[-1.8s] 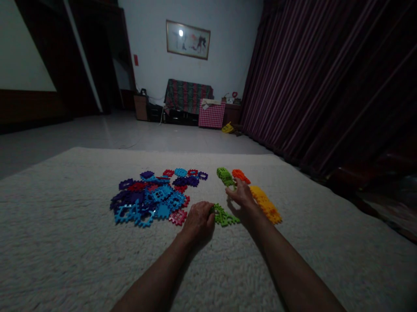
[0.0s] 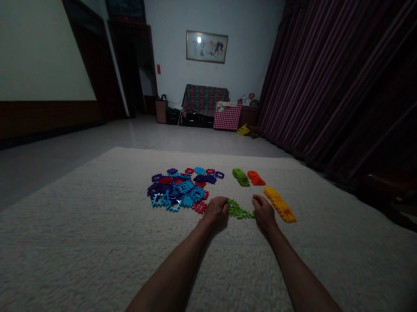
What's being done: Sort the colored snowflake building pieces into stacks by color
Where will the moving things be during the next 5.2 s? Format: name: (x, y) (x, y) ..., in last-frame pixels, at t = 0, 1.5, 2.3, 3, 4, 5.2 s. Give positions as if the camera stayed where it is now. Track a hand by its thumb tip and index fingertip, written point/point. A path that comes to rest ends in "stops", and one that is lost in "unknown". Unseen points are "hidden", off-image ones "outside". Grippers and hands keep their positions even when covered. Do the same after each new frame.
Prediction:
green snowflake piece: hidden (246, 199) (245, 196) (247, 182) stops
right hand: (253, 199)/(251, 196) (245, 203)/(241, 202) (244, 201)/(245, 194) (243, 184)/(248, 178) (249, 190)/(247, 187) (230, 211)/(229, 202)

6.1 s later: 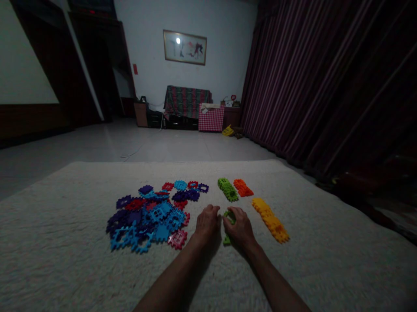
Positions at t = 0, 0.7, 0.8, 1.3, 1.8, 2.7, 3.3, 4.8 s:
green open square piece: (230, 216) (229, 190) (229, 190) (228, 190) hidden hidden hidden hidden
bunch of green snowflake pieces: (230, 192) (230, 192) (230, 192) (227, 188) (224, 190) (211, 199) stops
left hand: (216, 216)/(219, 210) (213, 213)/(217, 207) (213, 213)/(218, 207) (213, 213)/(218, 207) (209, 210)/(213, 201) (207, 209)/(209, 198) (210, 211)/(212, 199) (204, 208)/(207, 197)
right hand: (225, 216)/(225, 210) (226, 191)/(232, 181) (225, 192)/(231, 182) (226, 192)/(231, 182) (222, 194)/(223, 182) (225, 191)/(231, 184) (222, 181)/(225, 176) (224, 215)/(223, 197)

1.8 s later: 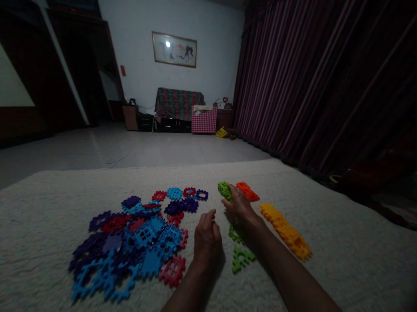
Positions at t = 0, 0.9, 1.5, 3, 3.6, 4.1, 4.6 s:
bunch of green snowflake pieces: (229, 198) (217, 216) stops
left hand: (211, 223)/(215, 211) (209, 222)/(210, 207) (212, 224)/(214, 208) (205, 220)/(208, 207) stops
right hand: (224, 201)/(225, 186) (227, 197)/(232, 188) (222, 186)/(226, 179) (229, 228)/(225, 205) (228, 194)/(227, 186) (224, 182)/(228, 175) unknown

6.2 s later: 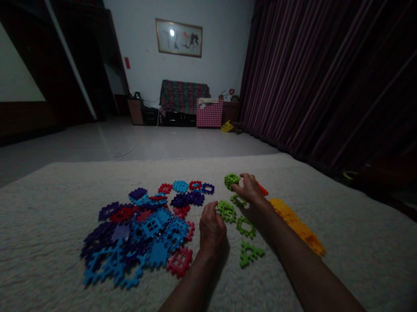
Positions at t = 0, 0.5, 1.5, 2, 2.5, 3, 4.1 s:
green square snowflake piece: (239, 201) (239, 201) (234, 199) (234, 198) hidden hidden (234, 181)

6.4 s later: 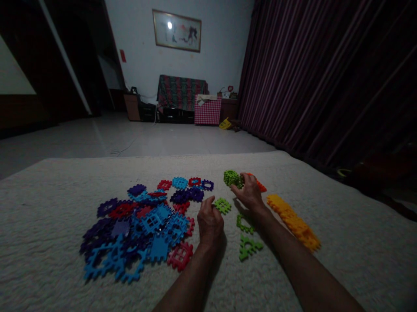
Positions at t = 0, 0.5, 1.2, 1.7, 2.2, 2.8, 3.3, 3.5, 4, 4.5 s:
green lattice snowflake piece: (222, 205) (222, 205) (221, 203) (230, 197) (238, 183) (237, 185) stops
left hand: (211, 208)/(215, 197) (211, 209)/(215, 198) (209, 208)/(212, 196) (210, 208)/(213, 197) (210, 208)/(214, 197) (210, 208)/(214, 198) (211, 208)/(215, 197) (211, 209)/(215, 197) (212, 209)/(218, 200) (219, 225)/(224, 218)
right hand: (233, 185)/(237, 174) (232, 184)/(238, 176) (220, 209)/(220, 195) (237, 204)/(226, 193) (234, 190)/(237, 181) (233, 188)/(240, 180) (233, 187)/(240, 179) (237, 186)/(240, 179) (249, 223)/(243, 212) (253, 217)/(246, 219)

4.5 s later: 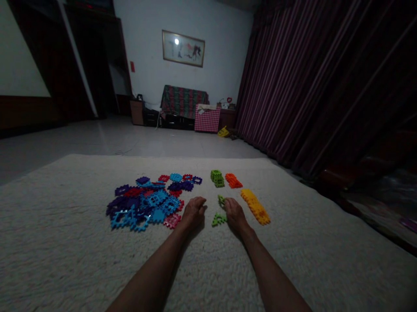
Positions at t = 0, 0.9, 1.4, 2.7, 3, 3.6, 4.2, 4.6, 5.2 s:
green triangular snowflake piece: (218, 220) (218, 220) (218, 220) (218, 220) (218, 220) (218, 220) (222, 183) stops
green square frame piece: (222, 201) (225, 202) (221, 181) (220, 184) (220, 184) (220, 184) hidden hidden hidden
right hand: (227, 202)/(222, 204) (223, 204)/(227, 199) (220, 185)/(226, 175) (224, 188)/(226, 180) (225, 201)/(222, 201) (214, 223)/(216, 217) (218, 188)/(223, 179) stops

